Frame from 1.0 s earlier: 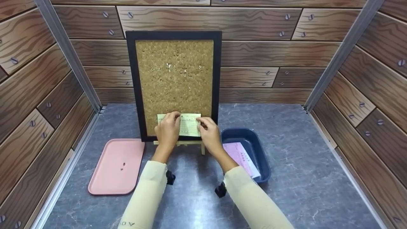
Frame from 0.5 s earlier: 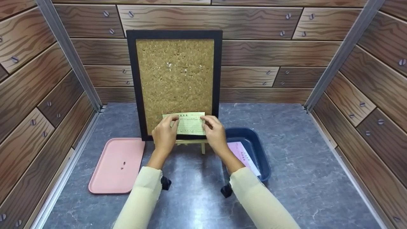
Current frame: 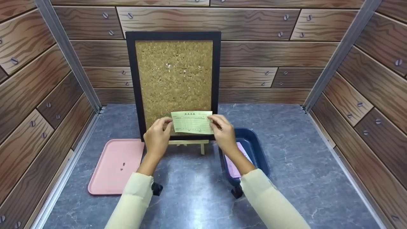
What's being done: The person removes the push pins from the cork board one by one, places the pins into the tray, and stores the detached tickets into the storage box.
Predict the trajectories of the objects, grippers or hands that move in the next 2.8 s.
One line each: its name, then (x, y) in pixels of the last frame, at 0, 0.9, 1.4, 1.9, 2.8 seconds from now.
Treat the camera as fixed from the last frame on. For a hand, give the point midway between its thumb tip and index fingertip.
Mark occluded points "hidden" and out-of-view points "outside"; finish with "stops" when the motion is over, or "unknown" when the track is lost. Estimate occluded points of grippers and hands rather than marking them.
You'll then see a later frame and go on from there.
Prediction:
light green paper ticket: (192, 122) (226, 127) (235, 137) (240, 150) (242, 159)
small push pin: (172, 121) (147, 137) (136, 150) hidden hidden
left hand: (179, 125) (155, 138) (144, 151) (137, 161) (136, 165)
right hand: (215, 124) (248, 132) (258, 142) (261, 152) (259, 164)

